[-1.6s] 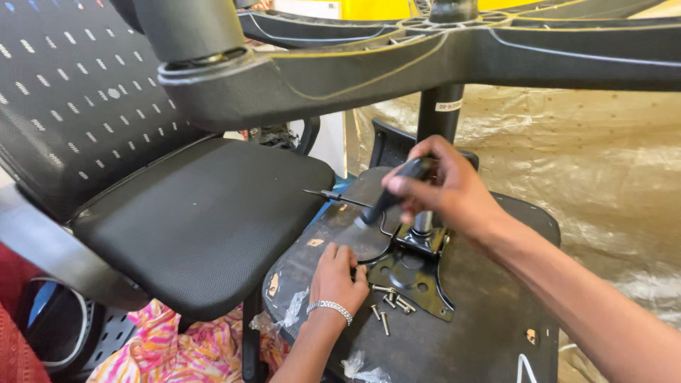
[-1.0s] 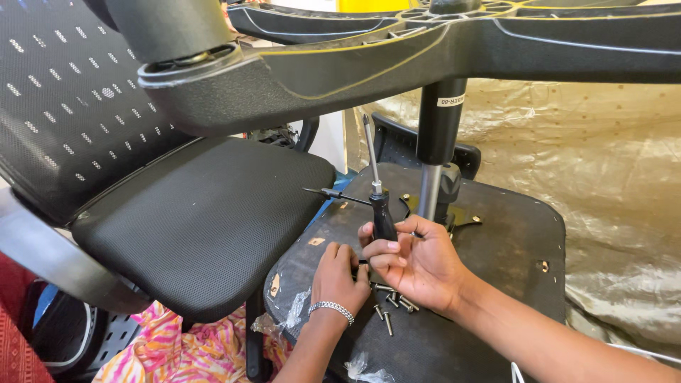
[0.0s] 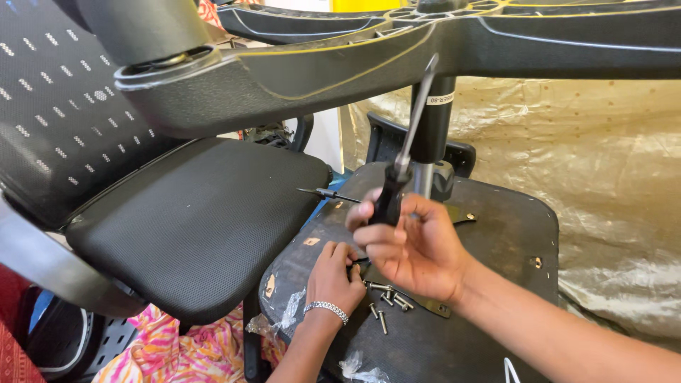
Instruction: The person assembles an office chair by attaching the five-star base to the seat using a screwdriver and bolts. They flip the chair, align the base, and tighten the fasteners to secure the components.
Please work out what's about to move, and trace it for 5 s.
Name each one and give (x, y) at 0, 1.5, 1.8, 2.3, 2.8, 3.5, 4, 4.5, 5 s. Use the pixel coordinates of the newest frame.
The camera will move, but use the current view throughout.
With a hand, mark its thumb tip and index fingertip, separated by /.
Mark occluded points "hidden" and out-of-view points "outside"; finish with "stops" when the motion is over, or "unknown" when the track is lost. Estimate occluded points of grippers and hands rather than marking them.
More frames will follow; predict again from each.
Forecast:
black-handled screwdriver: (398, 179) (379, 221) (379, 198) (375, 213) (366, 209) (353, 210) (351, 214) (350, 216) (414, 234)
right hand: (398, 206)/(384, 198) (404, 192)/(395, 189) (385, 181)/(377, 168) (368, 229)/(367, 206) (358, 227)/(359, 214) (344, 198)/(339, 160) (338, 197)/(337, 177) (332, 195)/(350, 179) (366, 200)/(360, 186)

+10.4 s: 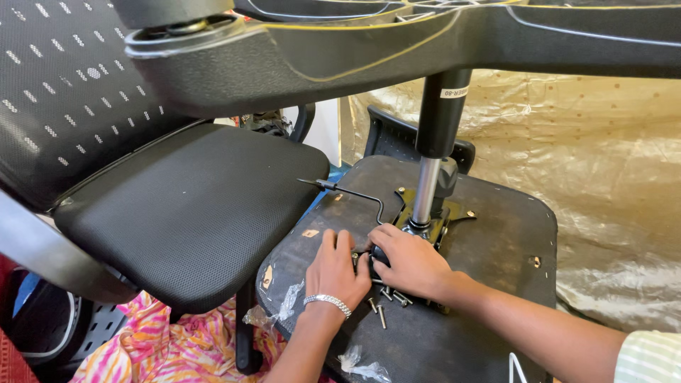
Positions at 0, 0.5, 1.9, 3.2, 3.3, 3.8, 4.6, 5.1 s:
small bunch of silver bolts: hidden hidden hidden hidden hidden hidden (338, 248) (300, 254)
left hand: (364, 258)/(349, 250) (363, 251)/(348, 251) (358, 251)/(350, 251) (355, 252)/(350, 249) (353, 251)/(348, 251) (354, 257)/(349, 251) (323, 238)/(326, 239) (358, 251)/(343, 243)

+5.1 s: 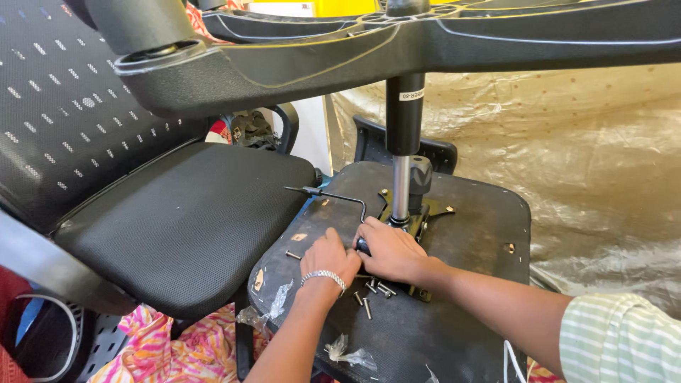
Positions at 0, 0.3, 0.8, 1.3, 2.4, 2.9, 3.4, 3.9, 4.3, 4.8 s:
black-handled screwdriver: (363, 246) (362, 245) (363, 242) (364, 243) (367, 240) (382, 247) hidden hidden hidden hidden
office chair seat with five-star base: (400, 229) (400, 229) (400, 229) (400, 229) (386, 231) (401, 235) (392, 231) (395, 224) stops
left hand: (348, 249)/(334, 242) (347, 254)/(335, 245) (309, 240)/(287, 237) (346, 255)/(335, 251) (346, 265)/(336, 252) (356, 255)/(345, 250) (313, 224)/(298, 243) (317, 233)/(305, 256) (326, 256)/(319, 282) (344, 284)/(333, 308)
right hand: (360, 255)/(361, 244) (360, 255)/(360, 244) (360, 252)/(358, 241) (361, 254)/(359, 242) (363, 254)/(362, 244) (374, 255)/(379, 250) (380, 245)/(414, 222) (394, 234)/(421, 213) (387, 238)/(421, 220) (369, 255)/(389, 226)

